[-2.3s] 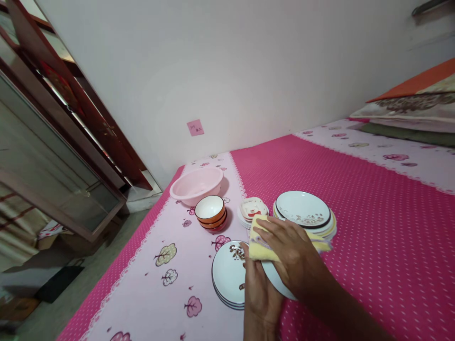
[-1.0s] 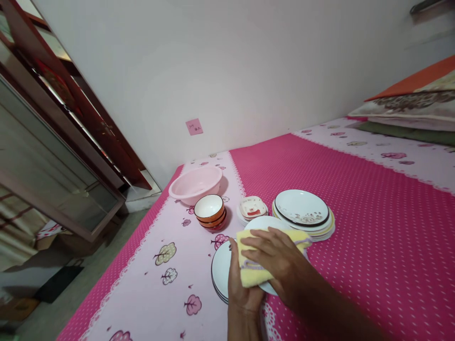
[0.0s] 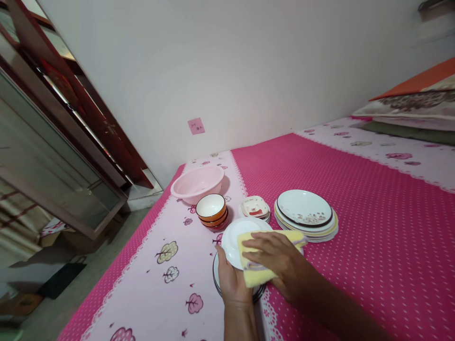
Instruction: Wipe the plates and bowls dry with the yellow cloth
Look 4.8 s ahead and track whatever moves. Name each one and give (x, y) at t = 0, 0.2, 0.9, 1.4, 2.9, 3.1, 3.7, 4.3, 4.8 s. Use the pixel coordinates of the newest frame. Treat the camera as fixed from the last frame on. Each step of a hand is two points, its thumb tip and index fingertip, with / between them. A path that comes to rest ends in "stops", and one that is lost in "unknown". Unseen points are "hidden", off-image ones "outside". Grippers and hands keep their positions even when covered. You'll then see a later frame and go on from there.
yellow cloth: (264, 256) (261, 261) (265, 253) (296, 250) (292, 229) (300, 238) (263, 260) (299, 237) (269, 248)
white floral plate with dark rim: (249, 244) (262, 253) (244, 240) (257, 233) (278, 253) (267, 245) (263, 246) (260, 244) (270, 246)
left hand: (224, 241)/(240, 227) (230, 241)/(247, 230) (214, 234)/(230, 221) (219, 231)/(232, 220) (245, 233)/(263, 226) (237, 233)/(253, 226) (234, 235)/(251, 239) (231, 234)/(246, 225) (239, 235)/(256, 233)
right hand: (269, 268)/(243, 257) (263, 276)/(234, 263) (267, 250)/(256, 235) (275, 228)/(273, 220) (285, 240)/(263, 232) (292, 244)/(276, 242) (259, 268)/(240, 266) (289, 246)/(276, 249) (260, 259)/(245, 258)

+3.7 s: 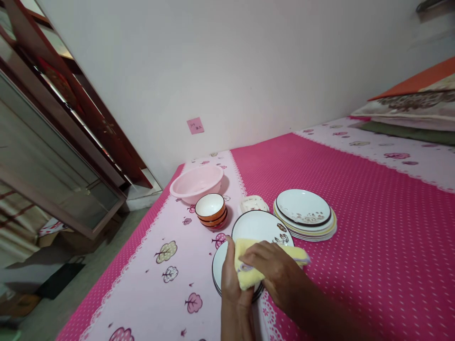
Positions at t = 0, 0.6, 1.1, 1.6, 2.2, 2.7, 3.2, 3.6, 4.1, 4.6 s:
yellow cloth: (262, 260) (298, 236) (268, 247) (289, 248) (314, 290) (300, 299) (300, 293) (312, 274) (315, 253) (314, 254)
white floral plate with dark rim: (262, 245) (258, 243) (268, 246) (257, 244) (248, 242) (248, 242) (249, 237) (274, 213) (308, 204) (310, 205)
left hand: (233, 235)/(250, 238) (230, 233)/(245, 224) (238, 235)/(255, 232) (229, 234)/(245, 225) (218, 236)/(231, 222) (217, 235)/(232, 223) (232, 234)/(232, 223) (236, 233)/(246, 229) stops
right hand: (258, 268)/(239, 266) (287, 246)/(275, 248) (259, 258)/(244, 257) (291, 254)/(271, 252) (276, 250)/(295, 270) (264, 248)/(259, 261) (270, 243)/(274, 256) (290, 225)/(291, 234) (313, 216)/(302, 221) (311, 215)/(305, 223)

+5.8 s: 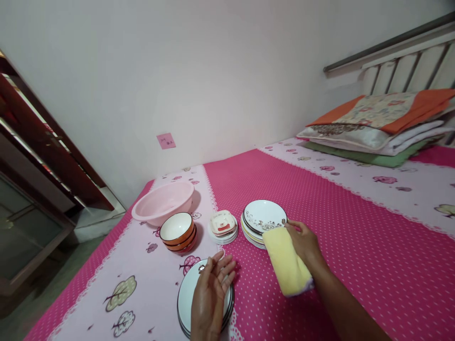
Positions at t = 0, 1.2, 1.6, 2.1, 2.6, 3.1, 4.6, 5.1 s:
yellow cloth: (286, 261) (272, 271) (259, 289) (259, 282) outside outside outside outside
left hand: (212, 258)/(222, 253) (181, 263)/(187, 259) (182, 264)/(185, 261) (218, 274)/(222, 270) outside/(257, 340) outside outside/(243, 339) outside/(241, 338)
right hand: (284, 222)/(286, 222) (264, 232)/(261, 233) (238, 263)/(242, 253) (243, 261)/(247, 252) (236, 307)/(236, 293) outside unknown

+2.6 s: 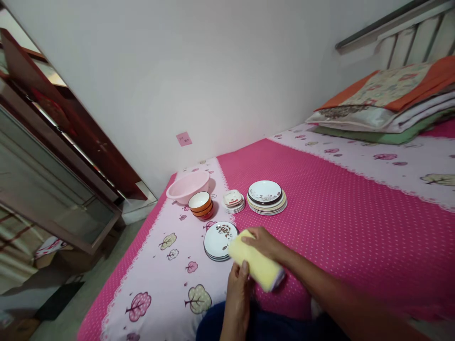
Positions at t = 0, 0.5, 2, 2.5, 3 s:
yellow cloth: (255, 261) (248, 283) (247, 276) (247, 277) (249, 280)
left hand: (247, 259)/(250, 252) (244, 270)/(244, 263) (245, 265)/(244, 260) stops
right hand: (239, 240)/(240, 235) (336, 276)/(349, 297) unknown

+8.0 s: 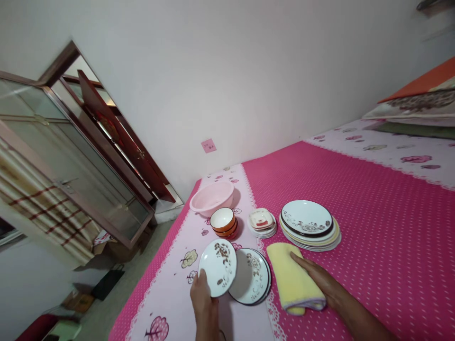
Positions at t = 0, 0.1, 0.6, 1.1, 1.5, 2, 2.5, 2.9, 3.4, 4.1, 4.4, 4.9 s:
yellow cloth: (294, 278) (294, 278) (293, 279) (292, 279) (293, 282) (295, 287) (292, 287) (289, 287) (288, 286) (287, 276) (300, 237) (263, 240)
white floral plate with dark rim: (215, 260) (212, 258) (247, 242) (248, 244) (249, 248) (255, 250) (257, 251) (254, 249) (250, 252) (248, 254) (253, 254) (262, 260)

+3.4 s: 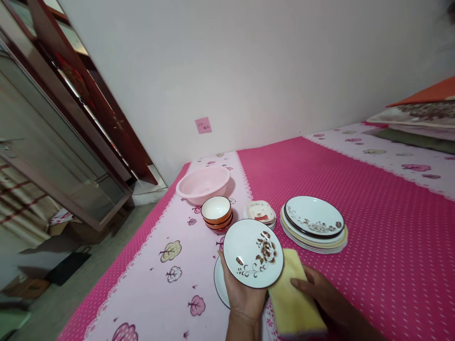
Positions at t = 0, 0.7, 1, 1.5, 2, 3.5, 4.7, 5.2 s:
yellow cloth: (294, 295) (297, 285) (322, 240) (271, 240) (288, 257) (294, 246) (292, 248) (287, 281)
white floral plate with dark rim: (253, 253) (250, 255) (256, 256) (268, 265) (262, 261) (279, 271) (276, 269) (260, 260)
left hand: (224, 250)/(245, 238) (222, 251)/(240, 239) (224, 250)/(244, 238) (235, 248)/(260, 236) (231, 249)/(259, 239) (243, 250)/(271, 243) (238, 250)/(268, 242) (227, 248)/(259, 241)
right hand: (289, 278)/(277, 267) (293, 267)/(288, 264) (318, 240)/(322, 228) (285, 247)/(264, 237) (291, 264)/(279, 262) (298, 256)/(273, 240) (296, 260)/(271, 243) (278, 284)/(266, 284)

